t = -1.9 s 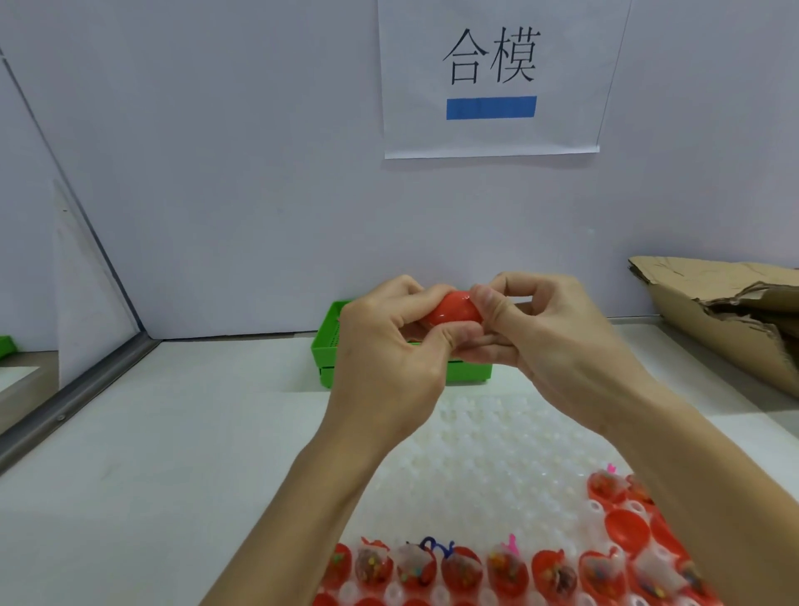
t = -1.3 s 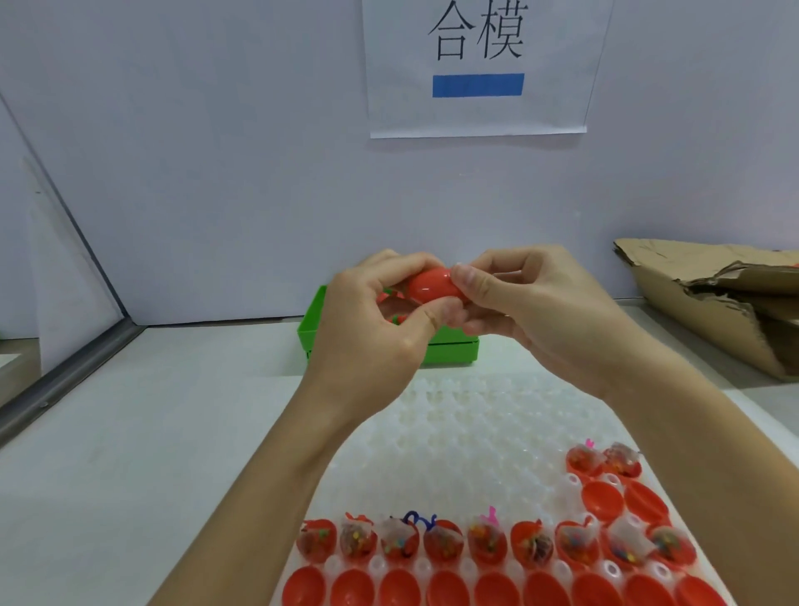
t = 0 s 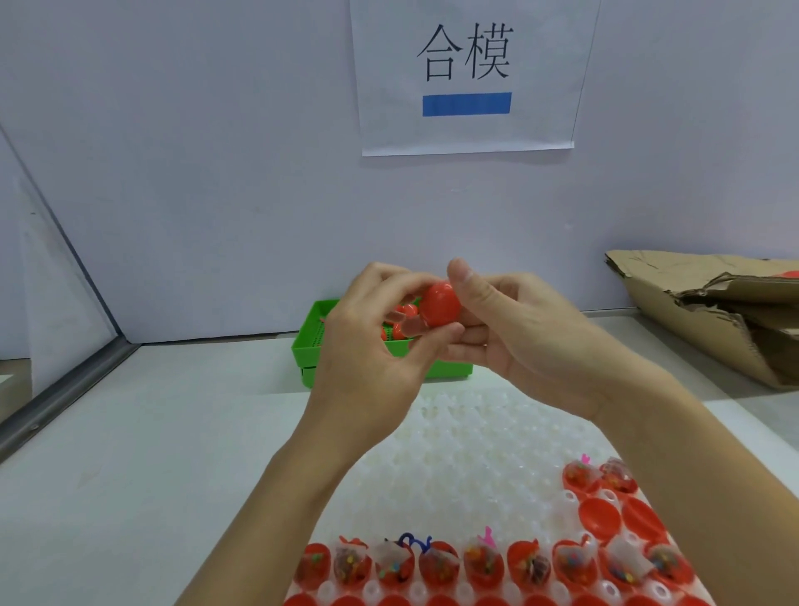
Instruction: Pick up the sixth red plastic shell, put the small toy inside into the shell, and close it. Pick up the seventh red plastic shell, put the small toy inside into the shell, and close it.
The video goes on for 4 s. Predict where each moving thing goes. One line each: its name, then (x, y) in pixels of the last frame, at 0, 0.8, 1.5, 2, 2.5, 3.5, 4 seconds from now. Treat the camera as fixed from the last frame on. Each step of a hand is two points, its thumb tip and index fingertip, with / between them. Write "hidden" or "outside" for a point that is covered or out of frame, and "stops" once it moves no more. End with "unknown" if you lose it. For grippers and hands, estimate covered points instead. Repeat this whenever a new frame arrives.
red plastic egg shell: (441, 305) (458, 296) (668, 276) (766, 268) stops
red plastic egg shell: (589, 499) (589, 499) (589, 499) (589, 499) (589, 499) (600, 483) (459, 390)
left hand: (464, 320)/(452, 284) (476, 352)/(432, 313) (463, 340)/(421, 299) (444, 360)/(447, 368) (489, 401)/(489, 414) (588, 470)/(587, 465) (459, 373)/(456, 388)
right hand: (454, 263)/(405, 306) (446, 297)/(440, 311) (664, 260)/(648, 261) (540, 333)/(516, 343) (542, 348)/(532, 367) (528, 346)/(516, 360) (452, 356)/(449, 401)

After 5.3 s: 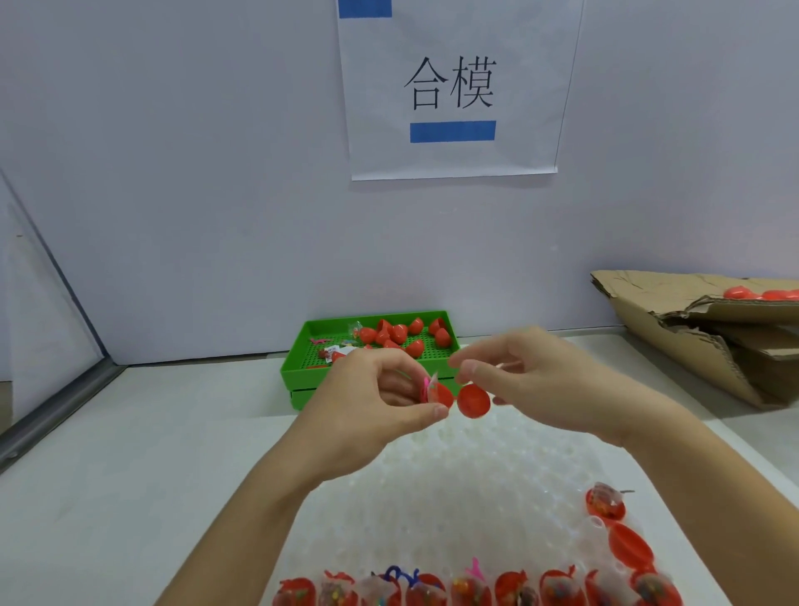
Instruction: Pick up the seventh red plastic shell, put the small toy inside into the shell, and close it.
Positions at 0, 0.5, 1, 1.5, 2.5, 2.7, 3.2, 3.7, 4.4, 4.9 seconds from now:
red plastic egg shell: (458, 399) (458, 399) (463, 398) (468, 401) (472, 407) (473, 404) (471, 396) (466, 385) (460, 380) (443, 370)
small pink toy in clear wrapper: (431, 387) (434, 390) (439, 389) (446, 393) (453, 401) (451, 396) (453, 389) (449, 378) (444, 373) (423, 367)
left hand: (450, 410)/(437, 390) (456, 409)/(443, 390) (459, 410)/(445, 389) (464, 413)/(449, 392) (470, 417)/(458, 397) (470, 414)/(461, 392) (466, 404)/(458, 368) (462, 387)/(460, 372) (457, 379)/(458, 372) (434, 373)/(433, 372)
right hand: (456, 362)/(442, 376) (444, 387)/(431, 380) (451, 376)/(435, 362) (453, 378)/(440, 383) (460, 394)/(454, 399) (457, 388)/(450, 389) (460, 388)/(450, 383) (461, 374)/(442, 359) (450, 367)/(442, 346) (462, 352)/(441, 333)

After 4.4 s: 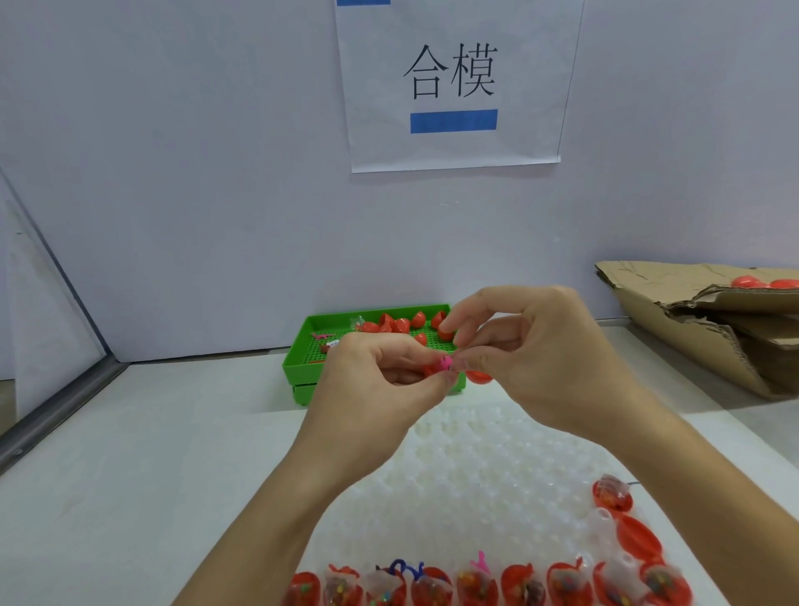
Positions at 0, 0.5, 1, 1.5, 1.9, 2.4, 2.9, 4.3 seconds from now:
red plastic egg shell: (463, 371) (447, 361) (448, 349) (444, 340) (450, 338) (453, 335) (452, 335) (461, 354)
small pink toy in clear wrapper: (447, 364) (427, 358) (428, 353) (428, 349) (430, 344) (428, 343) (428, 335) (455, 353)
left hand: (461, 371)/(462, 363) (437, 365)/(436, 363) (439, 362)/(437, 359) (441, 359)/(439, 350) (443, 355)/(439, 340) (450, 356)/(429, 325) (453, 348)/(435, 326) (473, 362)/(467, 342)
right hand: (453, 358)/(445, 337) (465, 343)/(444, 324) (465, 360)/(446, 340) (458, 345)/(449, 327) (474, 333)/(455, 332) (475, 335)/(456, 324) (471, 335)/(459, 304) (451, 343)/(452, 341)

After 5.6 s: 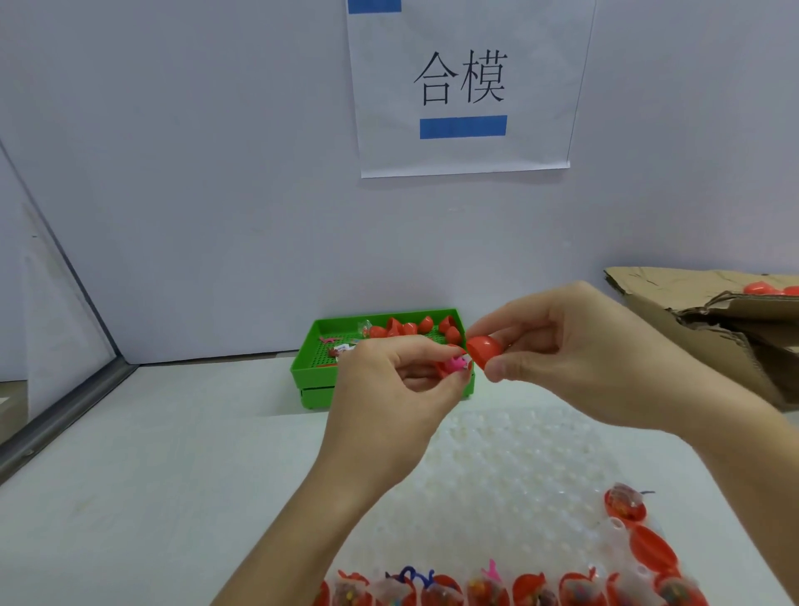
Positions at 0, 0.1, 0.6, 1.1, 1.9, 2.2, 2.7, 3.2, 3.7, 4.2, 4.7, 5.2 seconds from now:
red plastic egg shell: (472, 356) (467, 357) (460, 352) (456, 335) (448, 339) (452, 348) (454, 347) (451, 347) (450, 357) (454, 358) (476, 352) (464, 344)
left hand: (470, 369)/(472, 350) (472, 370)/(476, 347) (477, 373)/(467, 334) (474, 357)/(465, 309) (460, 363)/(457, 311) (458, 371)/(462, 319) (468, 367)/(463, 315) (463, 367)/(458, 318) (454, 368)/(462, 323) (441, 362)/(460, 322) (487, 369)/(501, 337) (477, 369)/(478, 303)
right hand: (478, 369)/(462, 344) (465, 373)/(457, 347) (452, 374)/(457, 345) (460, 360)/(455, 321) (465, 345)/(447, 321) (466, 349)/(445, 329) (473, 349)/(452, 330) (468, 351)/(446, 332) (461, 357)/(439, 348) (467, 358)/(443, 350) (500, 362)/(476, 346) (468, 331)/(426, 344)

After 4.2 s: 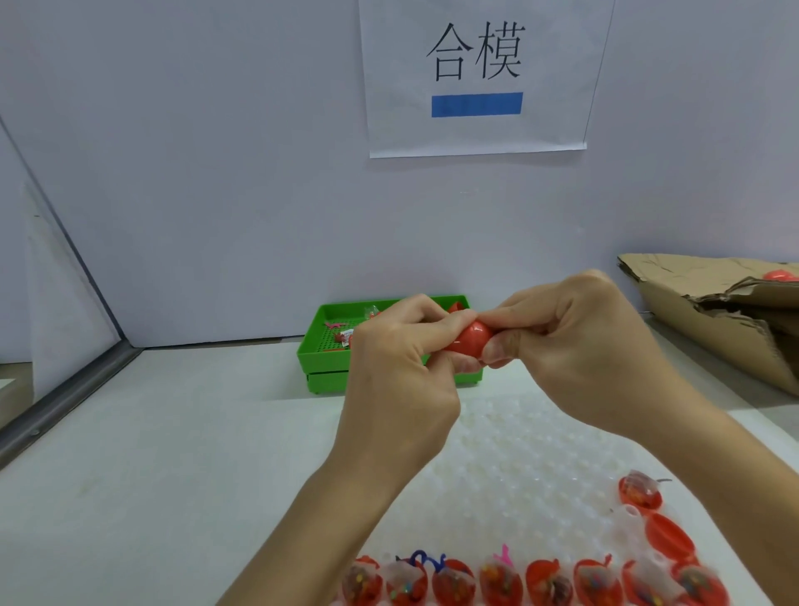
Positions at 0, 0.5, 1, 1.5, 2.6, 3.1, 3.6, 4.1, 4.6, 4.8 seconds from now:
red plastic egg shell: (469, 340) (494, 333) (482, 324) (483, 330) (460, 313) (458, 308) (459, 323) (465, 339) (456, 310) (456, 310)
left hand: (456, 345)/(476, 303) (505, 350)/(521, 317) (495, 350)/(498, 281) (490, 344)/(493, 291) (480, 339)/(468, 284) (478, 329)/(469, 271) (454, 333)/(470, 287) (443, 331)/(468, 310) (475, 325)/(463, 275) (476, 324)/(468, 273)
right hand: (482, 340)/(459, 331) (522, 342)/(493, 327) (488, 310)/(442, 323) (481, 318)/(446, 335) (489, 308)/(466, 308) (487, 290)/(466, 310) (464, 308)/(469, 333) (462, 328)/(480, 350) (488, 298)/(470, 318) (488, 297)/(471, 317)

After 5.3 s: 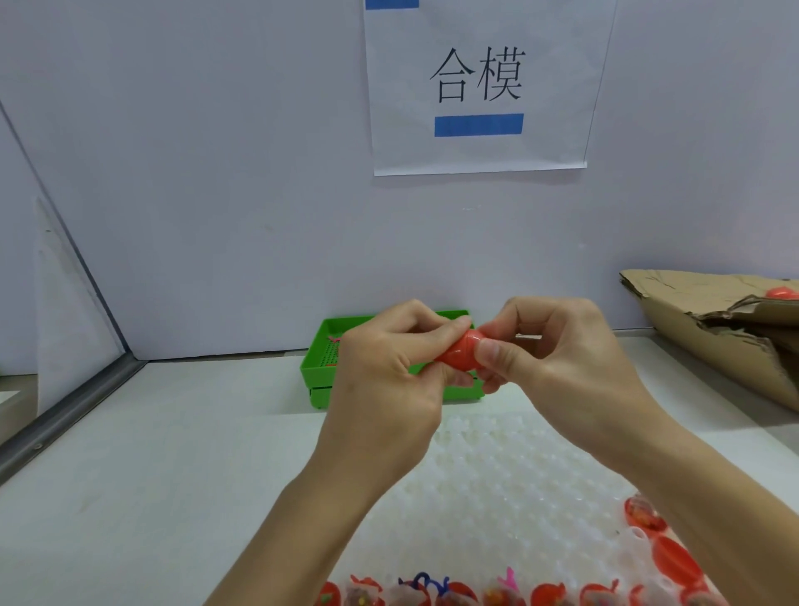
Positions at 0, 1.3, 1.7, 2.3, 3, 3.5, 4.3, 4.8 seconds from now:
red plastic egg shell: (464, 350) (462, 341) (462, 352) (456, 329) (455, 320) (449, 320) (452, 327) (455, 318)
left hand: (451, 355)/(475, 312) (471, 357)/(480, 305) (463, 353)/(476, 319) (487, 346)/(460, 276) (466, 337)/(455, 290) (447, 323)/(454, 265) (445, 320)/(461, 325) (469, 333)/(473, 297)
right hand: (466, 342)/(479, 356) (473, 325)/(477, 342) (468, 341)/(481, 362) (483, 312)/(450, 323) (494, 302)/(461, 312) (490, 306)/(459, 312) (482, 312)/(451, 317) (494, 302)/(467, 316)

